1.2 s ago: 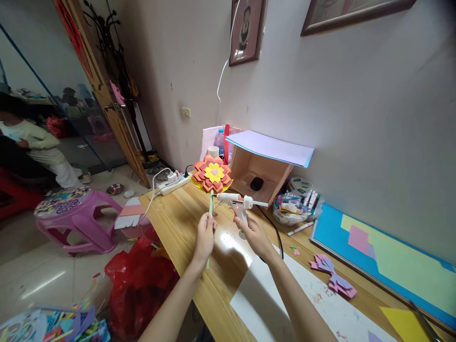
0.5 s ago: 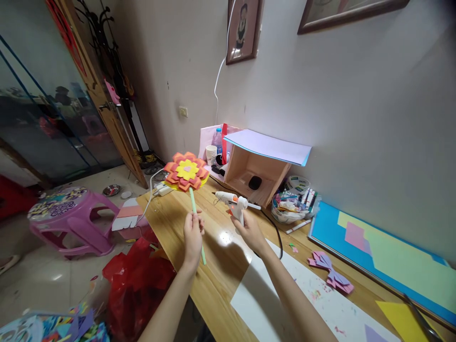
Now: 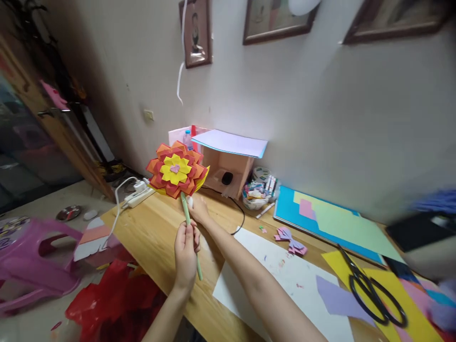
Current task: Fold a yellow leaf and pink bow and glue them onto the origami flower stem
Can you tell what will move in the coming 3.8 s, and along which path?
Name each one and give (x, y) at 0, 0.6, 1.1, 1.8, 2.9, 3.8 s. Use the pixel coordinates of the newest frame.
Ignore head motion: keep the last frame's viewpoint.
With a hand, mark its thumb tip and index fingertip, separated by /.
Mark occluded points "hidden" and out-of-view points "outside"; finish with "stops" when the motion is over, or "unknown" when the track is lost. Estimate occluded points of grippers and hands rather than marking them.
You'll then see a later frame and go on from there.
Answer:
origami flower with green stem: (177, 177) (261, 177) (267, 175) (296, 196) stops
pink and purple paper bow: (291, 241) (291, 241) (313, 232) (300, 224) stops
left hand: (191, 224)/(197, 226) (264, 227)/(267, 231) (274, 220)/(275, 224) (291, 244)/(294, 250) (292, 246)/(296, 253) (292, 247)/(297, 255)
right hand: (186, 204)/(189, 204) (299, 239)/(312, 249) (326, 234)/(318, 229) (313, 226)/(312, 220) (304, 220)/(312, 219) (298, 222)/(299, 228)

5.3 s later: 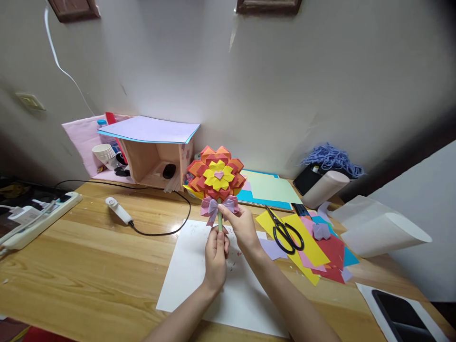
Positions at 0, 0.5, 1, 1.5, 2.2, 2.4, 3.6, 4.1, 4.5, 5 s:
origami flower with green stem: (218, 181) (218, 180) (218, 181) (220, 180) (210, 177) (202, 174) (235, 134) (236, 134) (251, 131) (221, 145)
pink and purple paper bow: (219, 207) (218, 207) (218, 207) (220, 208) (212, 204) (204, 202) (233, 166) (235, 165) (247, 162) (225, 170)
left hand: (222, 232)/(227, 238) (221, 231)/(227, 238) (221, 232)/(227, 240) (222, 233)/(228, 238) (213, 226)/(219, 227) (208, 223)/(213, 223) (228, 186)/(229, 180) (234, 176)/(232, 179) (225, 185)/(225, 186) (177, 168)/(184, 169)
right hand: (220, 205)/(222, 212) (220, 207)/(220, 211) (220, 207)/(221, 211) (222, 206)/(222, 203) (217, 218)/(215, 205) (222, 210)/(217, 208) (230, 202)/(225, 206) (234, 200)/(230, 204) (241, 196)/(234, 199) (232, 200)/(224, 205)

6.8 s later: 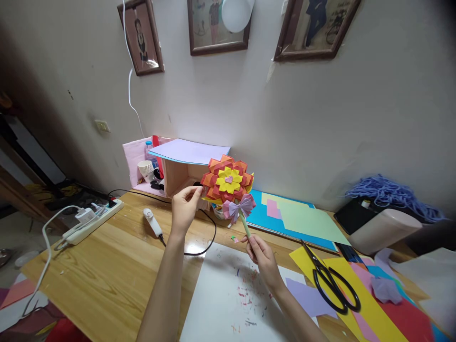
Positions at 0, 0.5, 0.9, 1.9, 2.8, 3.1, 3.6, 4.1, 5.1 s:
origami flower with green stem: (229, 184) (230, 184) (219, 191) (215, 195) (228, 189) (240, 182) (244, 180) (247, 178) (272, 170)
pink and purple paper bow: (239, 207) (240, 208) (231, 214) (230, 217) (243, 209) (251, 205) (254, 203) (256, 201) (282, 196)
left hand: (202, 189)/(204, 189) (153, 185)/(158, 186) (192, 186)/(191, 182) (165, 183)/(169, 189) (183, 182)/(187, 195) (203, 190)/(204, 186) (208, 195)/(210, 204) (198, 185)/(199, 191) (222, 193)/(224, 200)
right hand: (251, 238)/(243, 241) (252, 237)/(244, 241) (248, 240)/(240, 246) (248, 241)/(240, 246) (260, 235)/(253, 237) (263, 234)/(256, 237) (265, 232)/(256, 236) (268, 232)/(259, 235) (292, 227)/(281, 229)

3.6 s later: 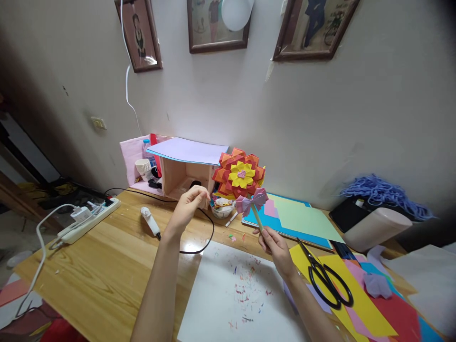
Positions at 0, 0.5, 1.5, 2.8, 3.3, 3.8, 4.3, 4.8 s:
origami flower with green stem: (242, 179) (245, 177) (268, 169) (281, 209) stops
pink and purple paper bow: (252, 201) (254, 200) (279, 194) (291, 226) stops
left hand: (207, 193)/(209, 202) (196, 184)/(198, 189) (221, 191)/(223, 198) (257, 215)/(267, 224) (262, 217)/(282, 231) (261, 219)/(277, 230) (247, 212)/(254, 215) (225, 198)/(231, 197)
right hand: (263, 230)/(254, 234) (265, 230)/(257, 233) (289, 225)/(278, 227) (291, 243)/(289, 240) (279, 234)/(276, 235) (295, 226)/(289, 225) (286, 226)/(280, 225) (267, 227)/(262, 224)

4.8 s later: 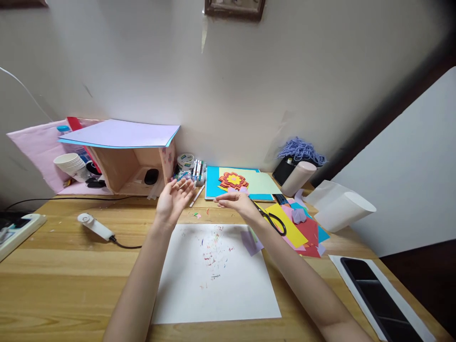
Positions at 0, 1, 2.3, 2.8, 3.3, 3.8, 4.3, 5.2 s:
origami flower with green stem: (234, 181) (234, 181) (237, 177) (239, 170) stops
pink and purple paper bow: (238, 192) (238, 192) (245, 190) (249, 192) (247, 194) stops
left hand: (178, 182)/(183, 180) (146, 185)/(148, 181) (212, 193)/(215, 193) (247, 195)/(242, 196) (249, 193)/(243, 198) (249, 193)/(242, 201) (248, 194)/(243, 206) (253, 196)/(245, 201)
right hand: (220, 200)/(217, 198) (180, 179)/(182, 178) (249, 216)/(246, 217) (248, 228)/(246, 224) (246, 231)/(244, 226) stops

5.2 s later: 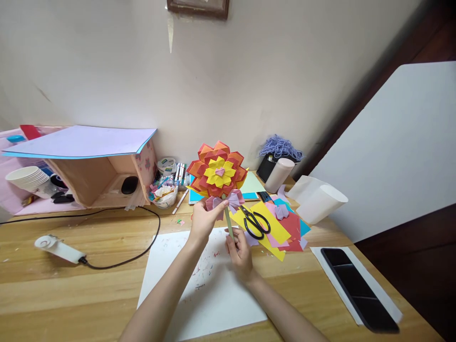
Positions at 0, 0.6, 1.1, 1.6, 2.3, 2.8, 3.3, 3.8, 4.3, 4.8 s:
origami flower with green stem: (219, 176) (219, 176) (218, 176) (217, 176) (214, 175) (216, 179) (205, 180) (207, 164) (190, 161) (79, 235)
pink and purple paper bow: (224, 202) (224, 202) (224, 203) (221, 202) (220, 200) (218, 190) (207, 190) (209, 183) (205, 189) (168, 236)
right hand: (228, 238)/(226, 234) (229, 237)/(225, 233) (229, 238)/(225, 234) (227, 237)/(223, 234) (226, 236)/(220, 234) (219, 210)/(218, 213) (207, 206)/(206, 209) (213, 208)/(209, 207) (220, 219)/(213, 212) (223, 224)/(209, 212)

